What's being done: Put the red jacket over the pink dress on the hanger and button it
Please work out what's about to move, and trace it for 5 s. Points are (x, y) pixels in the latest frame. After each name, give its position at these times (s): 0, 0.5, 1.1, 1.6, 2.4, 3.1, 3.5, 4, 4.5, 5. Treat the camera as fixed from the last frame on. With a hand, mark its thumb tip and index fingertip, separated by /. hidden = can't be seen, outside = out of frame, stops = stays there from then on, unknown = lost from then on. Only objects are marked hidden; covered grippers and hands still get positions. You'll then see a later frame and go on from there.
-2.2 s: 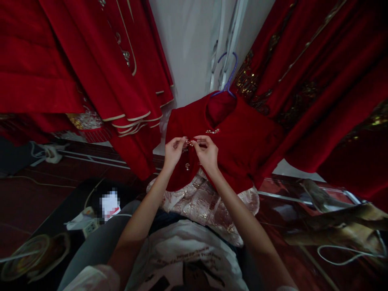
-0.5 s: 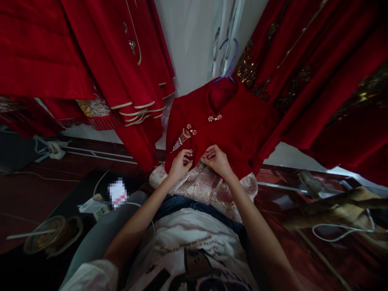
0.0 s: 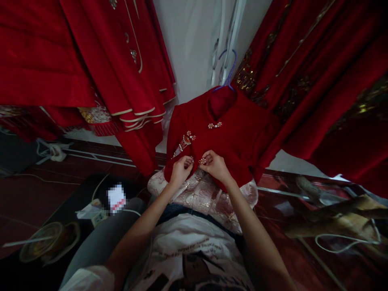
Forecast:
red jacket: (218, 137) (218, 136) (219, 137) (219, 138) (220, 138) (220, 138) (222, 138) (222, 137) (227, 128) (220, 112)
left hand: (192, 164)/(193, 161) (194, 165)/(192, 159) (193, 163)/(193, 159) (189, 161)/(188, 157) (196, 161)/(194, 161) (195, 138)/(196, 137) (217, 127)/(217, 123) (220, 125)/(219, 127) (197, 119)/(193, 103) (176, 103)/(176, 108)
right hand: (202, 165)/(203, 159) (194, 162)/(195, 157) (196, 159)/(195, 157) (204, 160)/(202, 155) (198, 162)/(199, 160) (203, 163)/(205, 162) (208, 166)/(209, 165) (212, 154)/(211, 153) (213, 124)/(233, 114) (270, 99)/(272, 111)

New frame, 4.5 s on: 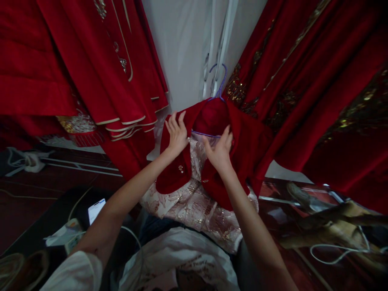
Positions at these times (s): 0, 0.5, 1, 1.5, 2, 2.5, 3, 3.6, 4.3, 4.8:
red jacket: (218, 141) (210, 125) (158, 171) stops
pink brocade dress: (199, 198) (199, 198) (206, 183) (206, 185) (207, 200) (212, 199) (212, 198) (207, 194) (203, 185) (204, 184)
left hand: (188, 130)/(184, 113) (167, 113)/(167, 117) (172, 111)/(178, 115) (166, 124)/(166, 132) (207, 150)/(206, 151) (194, 144)/(191, 145) (196, 145)/(193, 148) (207, 143)/(207, 146) (153, 126)/(158, 130) (165, 114)/(167, 118)
right hand: (204, 136)/(224, 125) (259, 112)/(261, 123) (258, 123)/(258, 126) (272, 144)/(272, 146) (256, 155)/(255, 158) (272, 151)/(271, 152) (275, 146)/(273, 147) (245, 117)/(245, 117) (252, 117)/(251, 119) (252, 118)/(251, 119)

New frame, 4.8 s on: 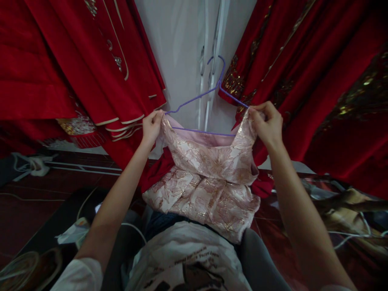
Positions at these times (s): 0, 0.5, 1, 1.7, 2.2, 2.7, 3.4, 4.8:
red jacket: (159, 170) (159, 170) (160, 168) (156, 165) (165, 158) (187, 140) (183, 144) (196, 132)
pink brocade dress: (206, 178) (207, 177) (207, 177) (208, 177) (208, 179) (212, 184) (203, 206) (203, 206)
left hand: (163, 111)/(166, 115) (166, 120)/(170, 125) (171, 159)/(177, 149) (170, 147)/(167, 148) unknown
right hand: (252, 110)/(250, 111) (248, 112)/(248, 115) (247, 111)/(248, 115) (248, 112)/(248, 115) (249, 109)/(251, 112) (252, 108)/(250, 113) (222, 102)/(227, 110) (286, 113)/(280, 109)

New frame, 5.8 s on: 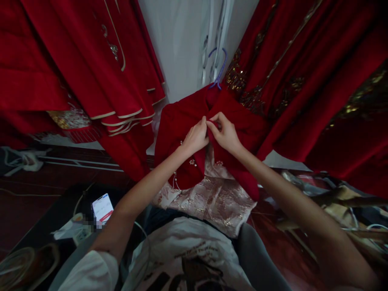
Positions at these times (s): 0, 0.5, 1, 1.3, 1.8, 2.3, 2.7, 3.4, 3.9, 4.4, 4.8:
left hand: (207, 133)/(210, 122) (206, 138)/(204, 132) (211, 138)/(209, 132) (211, 134)/(208, 130) (214, 134)/(211, 130) (213, 133)/(213, 131) (214, 133)/(212, 131) (215, 133)/(213, 131) (213, 133)/(211, 129) (216, 134)/(215, 129) (213, 132)/(216, 129)
right hand: (209, 123)/(212, 125) (210, 141)/(213, 129) (217, 131)/(216, 126) (218, 130)/(216, 125) (218, 131)/(216, 124) (216, 131)/(216, 123) (217, 131)/(217, 124) (217, 131)/(218, 124) (221, 129)/(219, 124) (222, 129)/(220, 124) (218, 131)/(219, 124)

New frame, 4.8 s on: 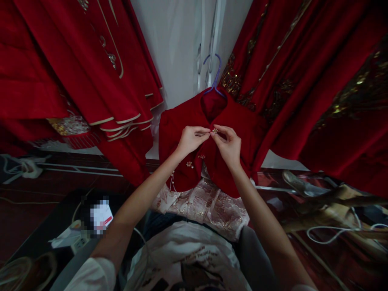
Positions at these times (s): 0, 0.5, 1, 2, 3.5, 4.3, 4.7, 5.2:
left hand: (209, 135)/(212, 132) (208, 132)/(209, 129) (196, 136)/(198, 137) (188, 142)/(187, 142) (192, 176)/(195, 167) (192, 167)/(193, 165) stops
right hand: (213, 133)/(215, 127) (207, 147)/(216, 125) (238, 146)/(238, 138) (194, 147)/(189, 140) (206, 169)/(203, 170) (208, 171)/(208, 165) (196, 167)/(196, 162) (196, 164)/(194, 162)

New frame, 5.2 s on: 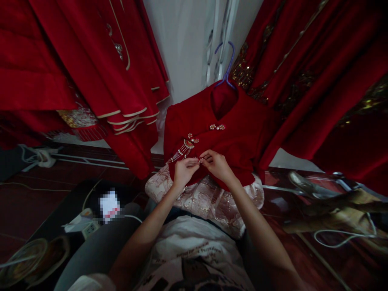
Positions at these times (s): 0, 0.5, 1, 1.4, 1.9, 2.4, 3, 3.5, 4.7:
left hand: (199, 164)/(199, 161) (195, 162)/(194, 158) (199, 165)/(199, 163) (199, 162)/(198, 160) (194, 143)/(195, 141) (217, 129)/(217, 127) (196, 143)/(195, 142) (217, 129)/(219, 122) (217, 127)/(220, 128)
right hand: (203, 160)/(200, 158) (215, 155)/(213, 152) (204, 165)/(202, 161) (205, 164)/(203, 162) (211, 165)/(212, 163) (217, 168)/(216, 167) (222, 166)/(221, 166) (223, 167)/(221, 166) (220, 112)/(224, 98)

